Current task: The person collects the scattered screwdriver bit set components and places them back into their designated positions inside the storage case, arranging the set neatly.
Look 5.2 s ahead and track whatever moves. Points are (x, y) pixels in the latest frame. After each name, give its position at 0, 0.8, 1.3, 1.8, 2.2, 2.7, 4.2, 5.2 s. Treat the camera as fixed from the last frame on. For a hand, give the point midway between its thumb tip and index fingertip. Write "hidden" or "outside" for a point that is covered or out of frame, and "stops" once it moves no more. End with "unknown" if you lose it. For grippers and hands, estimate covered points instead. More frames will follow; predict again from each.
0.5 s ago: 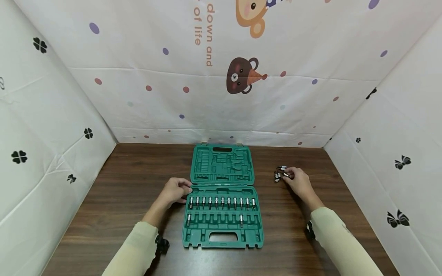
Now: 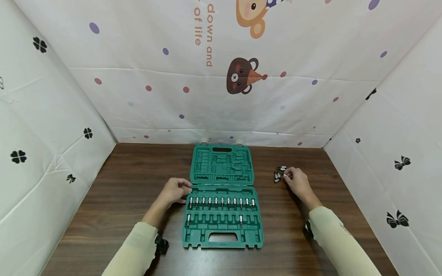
chrome bit socket with dark tip: (285, 176) (284, 176) (275, 177) (263, 179) (249, 182) (226, 193) (199, 214) (195, 215)
right hand: (288, 177) (287, 177) (278, 178) (263, 180) (249, 184) (225, 195) (196, 221) (193, 219)

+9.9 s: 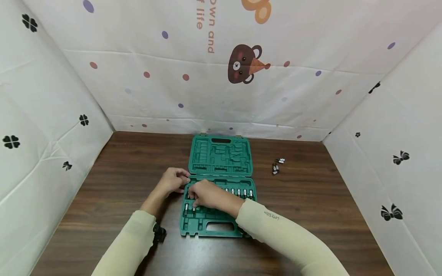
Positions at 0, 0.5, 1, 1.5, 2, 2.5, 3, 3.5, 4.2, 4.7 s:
right hand: (192, 207) (192, 206) (206, 192) (239, 174) (268, 168) (276, 175) stops

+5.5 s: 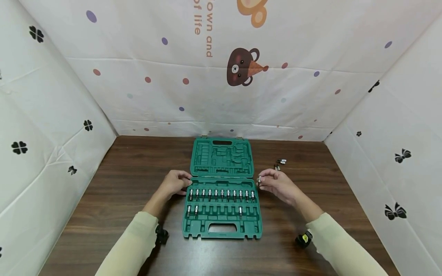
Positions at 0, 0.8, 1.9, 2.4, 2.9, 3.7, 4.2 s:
chrome bit socket with dark tip: (258, 182) (231, 194) (206, 208) (203, 210) stops
right hand: (262, 179) (232, 191) (206, 212) (203, 214) (201, 211) stops

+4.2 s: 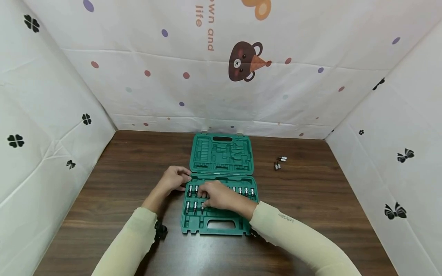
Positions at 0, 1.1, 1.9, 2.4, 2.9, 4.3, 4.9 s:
right hand: (200, 206) (203, 202) (243, 176) (271, 164) (284, 161) (285, 163) (288, 163)

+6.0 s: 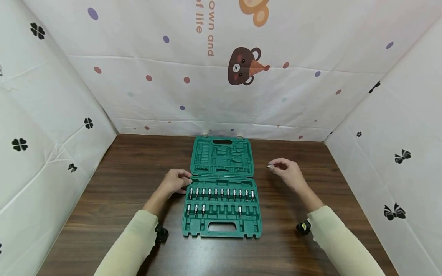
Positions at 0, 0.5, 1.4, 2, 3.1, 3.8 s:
chrome bit socket with dark tip: (271, 166) (257, 173) (227, 192) (214, 204) (211, 209) (211, 209)
right hand: (272, 167) (258, 174) (228, 193) (214, 206) (208, 208) (208, 207)

